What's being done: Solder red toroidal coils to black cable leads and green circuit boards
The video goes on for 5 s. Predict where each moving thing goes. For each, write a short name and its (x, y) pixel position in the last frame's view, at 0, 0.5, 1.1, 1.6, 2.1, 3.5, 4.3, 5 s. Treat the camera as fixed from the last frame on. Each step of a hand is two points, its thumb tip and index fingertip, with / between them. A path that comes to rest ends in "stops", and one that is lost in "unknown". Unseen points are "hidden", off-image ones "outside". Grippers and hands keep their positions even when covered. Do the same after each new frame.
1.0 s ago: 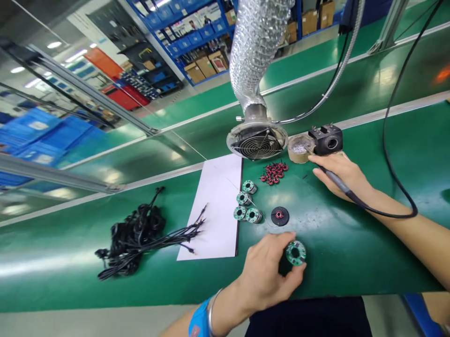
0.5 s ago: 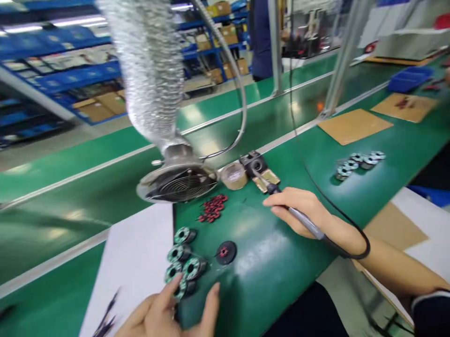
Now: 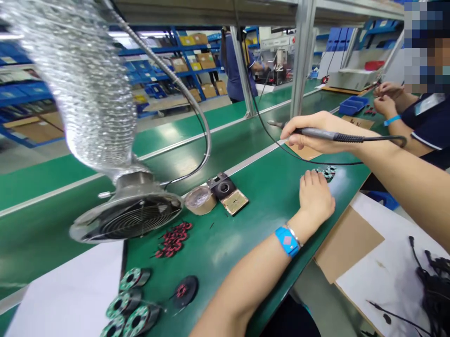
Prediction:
soldering iron: (313, 133) (326, 128) (307, 196) (277, 278) (256, 296) (256, 297) (253, 299) (258, 301)
round green circuit board: hidden hidden hidden (247, 288) (235, 304) stops
bunch of round green circuit boards: (326, 174) (305, 182) (266, 213) (220, 249) stops
thin solder wire: hidden hidden hidden hidden (48, 310) (69, 309) (62, 313) (68, 308)
left hand: (331, 196)/(319, 173) (327, 176)/(329, 173) (272, 238)/(276, 224) (254, 291)/(244, 273) (212, 319)/(220, 312) (217, 307)/(218, 313) (225, 301)/(224, 289) (220, 305)/(210, 304)
right hand: (288, 139)/(282, 138) (305, 134)/(299, 132) (288, 196)/(281, 193) (259, 289)/(257, 264) (240, 312)/(233, 295) (241, 309)/(235, 298) (239, 318)/(229, 305) (260, 304)/(238, 299)

